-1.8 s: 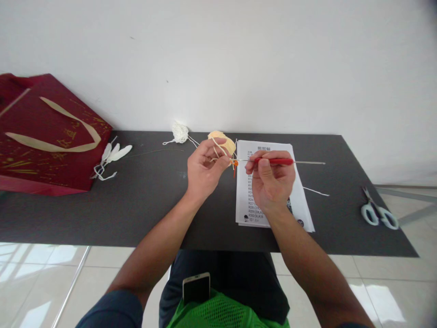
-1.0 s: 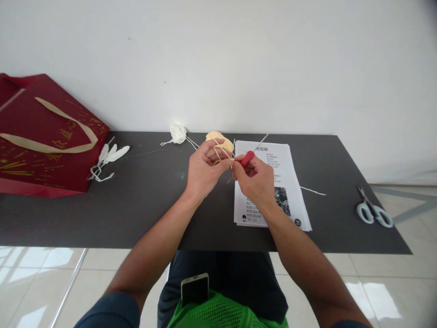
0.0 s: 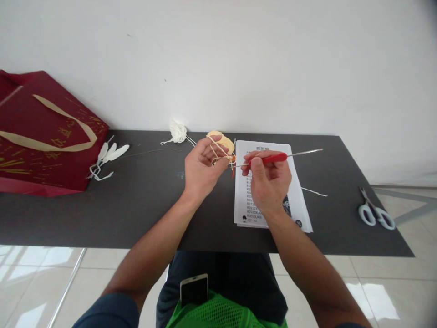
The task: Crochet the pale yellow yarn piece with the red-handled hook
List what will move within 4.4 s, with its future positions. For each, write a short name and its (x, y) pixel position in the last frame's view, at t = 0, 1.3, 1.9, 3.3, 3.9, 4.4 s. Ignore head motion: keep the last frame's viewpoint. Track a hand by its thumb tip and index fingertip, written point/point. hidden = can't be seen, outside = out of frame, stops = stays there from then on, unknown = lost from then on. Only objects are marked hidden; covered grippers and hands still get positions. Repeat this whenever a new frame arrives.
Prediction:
red-handled crochet hook: (272, 159) (250, 162) (249, 163) (248, 160) (275, 166) (276, 168)
left hand: (231, 159)/(222, 139) (233, 163)/(229, 138) (230, 166)/(237, 145) (235, 161)/(211, 129) (228, 163)/(222, 137) (227, 165)/(223, 136)
right hand: (256, 157)/(258, 158) (234, 165)/(235, 165) (235, 166)/(236, 167) (231, 163)/(233, 162) (259, 158)/(262, 159) (258, 160)/(262, 161)

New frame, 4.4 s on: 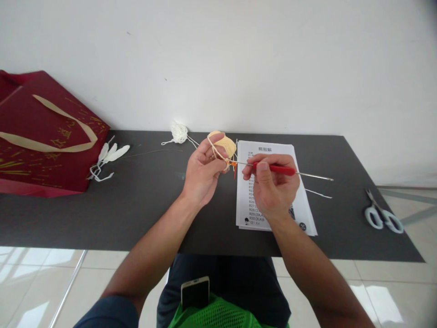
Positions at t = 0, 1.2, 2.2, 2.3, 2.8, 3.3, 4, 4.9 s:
red-handled crochet hook: (279, 169) (273, 164) (261, 160) (262, 160) (261, 166) (271, 164) (272, 173) (250, 187)
left hand: (229, 166)/(224, 137) (232, 164)/(224, 136) (241, 159)/(195, 125) (242, 159)/(195, 125) (236, 157)/(194, 125) (238, 157)/(196, 125) (237, 158)/(197, 126) (229, 156)/(199, 135)
right hand: (261, 161)/(264, 163) (258, 156)/(260, 159) (248, 157)/(251, 154) (249, 156)/(252, 154) (246, 162)/(250, 157) (253, 160)/(258, 159) (248, 167)/(253, 166) (233, 176)/(232, 169)

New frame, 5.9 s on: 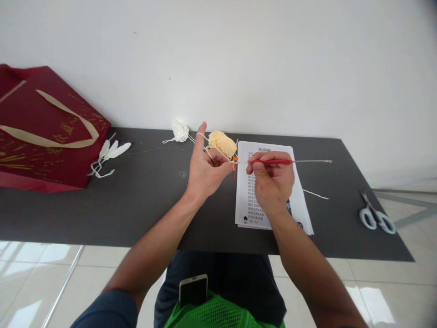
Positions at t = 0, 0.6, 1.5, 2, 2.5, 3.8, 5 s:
red-handled crochet hook: (276, 161) (263, 156) (265, 164) (253, 179) (261, 167) (272, 160) (268, 156)
pale yellow crochet piece with orange marker: (234, 163) (234, 161) (235, 159) (232, 155) (233, 156) (233, 162) (230, 173)
left hand: (238, 163)/(204, 124) (238, 162)/(222, 130) (238, 157)/(203, 121) (233, 153)/(202, 125) (234, 155)/(197, 121) (235, 162)/(205, 124) (232, 175)/(237, 145)
right hand: (253, 162)/(264, 160) (252, 155)/(255, 154) (248, 160)/(249, 157) (236, 173)/(238, 164) (244, 163)/(244, 157) (259, 158)/(261, 158) (259, 157)/(260, 156)

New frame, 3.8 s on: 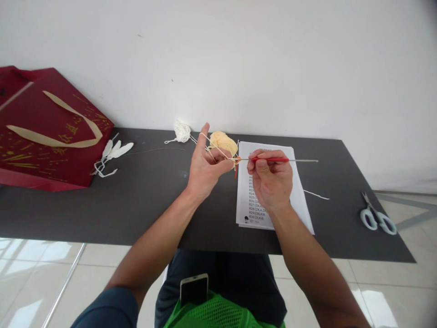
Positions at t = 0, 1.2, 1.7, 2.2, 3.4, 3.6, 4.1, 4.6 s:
red-handled crochet hook: (273, 159) (269, 156) (254, 159) (260, 160) (272, 162) (273, 163) (273, 167) (256, 185)
pale yellow crochet piece with orange marker: (234, 162) (231, 173) (233, 163) (236, 160) (234, 159) (234, 159) (234, 159) (230, 156)
left hand: (236, 162)/(207, 124) (233, 175)/(238, 145) (238, 161)/(220, 125) (238, 159)/(224, 133) (236, 156)/(220, 132) (237, 156)/(217, 131) (235, 156)/(214, 132) (229, 153)/(211, 136)
right hand: (259, 158)/(261, 158) (260, 157)/(261, 157) (246, 155)/(244, 157) (246, 158)/(252, 157) (256, 157)/(260, 159) (255, 159)/(261, 159) (252, 164)/(261, 161) (238, 174)/(239, 170)

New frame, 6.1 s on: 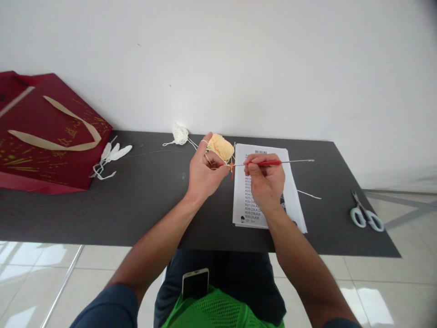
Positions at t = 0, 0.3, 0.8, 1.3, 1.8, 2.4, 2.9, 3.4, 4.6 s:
red-handled crochet hook: (267, 163) (263, 157) (256, 160) (257, 161) (257, 162) (247, 182) (259, 162) (267, 160) (269, 159)
pale yellow crochet piece with orange marker: (229, 167) (231, 166) (231, 162) (232, 161) (231, 161) (228, 159) (231, 164) (231, 164) (230, 175)
left hand: (231, 166)/(212, 133) (233, 166)/(219, 135) (233, 161)/(220, 136) (236, 161)/(215, 130) (234, 160)/(209, 127) (229, 157)/(214, 132) (233, 164)/(217, 134) (234, 164)/(216, 133) (233, 177)/(236, 148)
right hand: (248, 163)/(255, 162) (251, 156)/(254, 157) (247, 154)/(244, 156) (246, 155)/(244, 157) (246, 157)/(243, 158) (232, 175)/(233, 167) (246, 162)/(248, 159) (252, 159)/(254, 158) (257, 161)/(257, 162)

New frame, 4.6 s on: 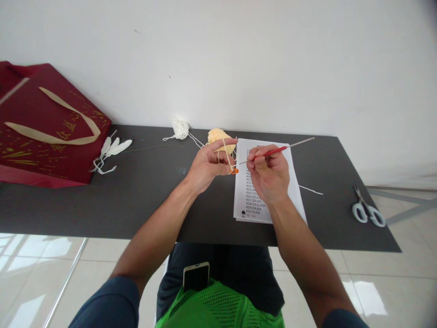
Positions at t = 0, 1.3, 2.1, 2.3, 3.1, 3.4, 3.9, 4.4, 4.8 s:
red-handled crochet hook: (272, 152) (253, 158) (254, 158) (256, 158) (256, 158) (252, 165) (241, 171) (243, 171) (253, 162)
pale yellow crochet piece with orange marker: (231, 169) (231, 157) (233, 157) (233, 157) (234, 159) (231, 158) (225, 159) (226, 157) (233, 158)
left hand: (235, 171)/(237, 142) (236, 155)/(219, 124) (236, 156)/(222, 133) (235, 156)/(224, 134) (237, 158)/(223, 130) (235, 158)/(222, 132) (227, 160)/(222, 138) (229, 159)/(222, 136) (236, 156)/(225, 133)
right hand: (260, 154)/(259, 155) (245, 153)/(243, 153) (245, 154)/(244, 153) (245, 153)/(244, 153) (246, 153)/(245, 154) (237, 162)/(239, 158) (229, 165)/(226, 156) (230, 165)/(227, 156) (241, 156)/(239, 154)

